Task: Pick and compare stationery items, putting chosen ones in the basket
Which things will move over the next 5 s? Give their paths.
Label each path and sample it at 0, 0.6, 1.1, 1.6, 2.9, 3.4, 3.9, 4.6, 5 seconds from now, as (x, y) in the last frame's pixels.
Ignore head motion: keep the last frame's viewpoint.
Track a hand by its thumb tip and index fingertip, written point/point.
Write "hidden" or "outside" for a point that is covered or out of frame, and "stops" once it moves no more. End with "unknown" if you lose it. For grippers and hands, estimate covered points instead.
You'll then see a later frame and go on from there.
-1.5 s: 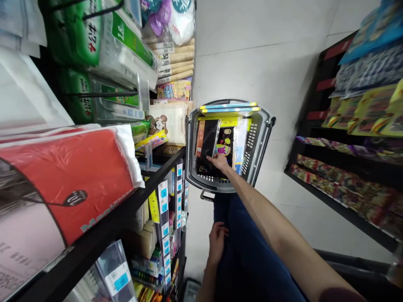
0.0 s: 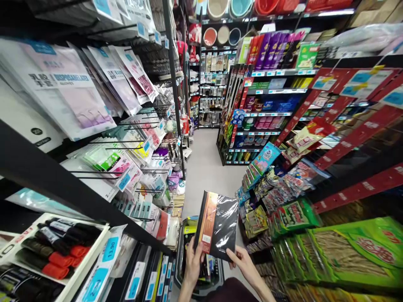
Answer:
black plastic-wrapped notebook with orange band: (217, 224) (220, 226) (218, 228) (218, 235) (216, 238) (223, 246) (235, 257) (257, 277) (232, 257)
left hand: (201, 243)/(201, 236) (203, 246)/(205, 242) (200, 246)/(200, 241) (198, 253)/(198, 248) (199, 260)/(199, 251) (211, 267)/(209, 261) outside (216, 274)/(225, 258) (212, 274)/(215, 271)
right hand: (227, 249)/(232, 261) (226, 247)/(232, 260) (224, 250)/(231, 262) (222, 259)/(228, 273) (223, 264)/(227, 278) (236, 247)/(229, 251) unknown

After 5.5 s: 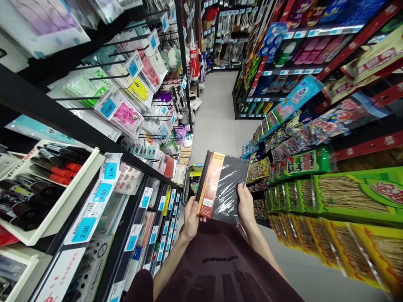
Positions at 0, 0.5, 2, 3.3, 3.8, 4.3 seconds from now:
black plastic-wrapped notebook with orange band: (222, 187) (227, 184) (223, 185) (221, 188) (224, 187) (206, 187)
left hand: (196, 202)/(199, 198) (196, 200)/(201, 198) (199, 199)/(203, 198) (199, 199)/(200, 196) (213, 209)/(211, 195) (199, 197)/(198, 190)
right hand: (240, 185)/(233, 182) (246, 185)/(238, 182) (240, 186)/(234, 188) (235, 190)/(233, 188) (234, 191)/(238, 198) (220, 204)/(214, 205)

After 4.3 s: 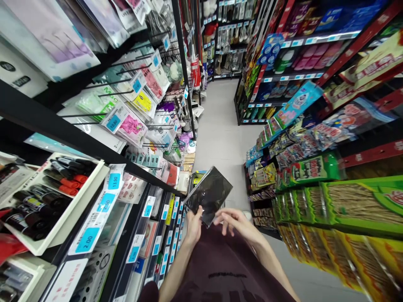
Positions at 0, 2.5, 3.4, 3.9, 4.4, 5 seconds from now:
black plastic-wrapped notebook with orange band: (208, 195) (229, 201) (254, 231) (275, 301) outside outside
left hand: (202, 206)/(200, 199) (208, 219)/(218, 205) (248, 269)/(237, 245) outside outside outside
right hand: (222, 213)/(216, 214) (226, 207)/(222, 207) (266, 249)/(261, 240) outside outside outside

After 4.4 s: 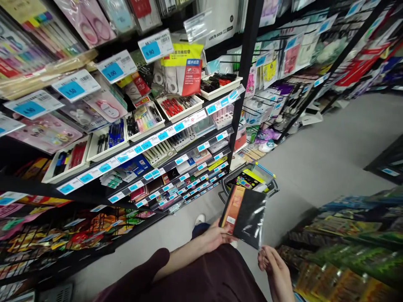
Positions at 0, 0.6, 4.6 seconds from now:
black plastic-wrapped notebook with orange band: (244, 215) (164, 189) hidden
left hand: (231, 225)/(229, 220) (162, 198)/(159, 198) (229, 171)/(231, 173)
right hand: (264, 249)/(261, 251) (230, 228)/(233, 232) (246, 185)/(246, 185)

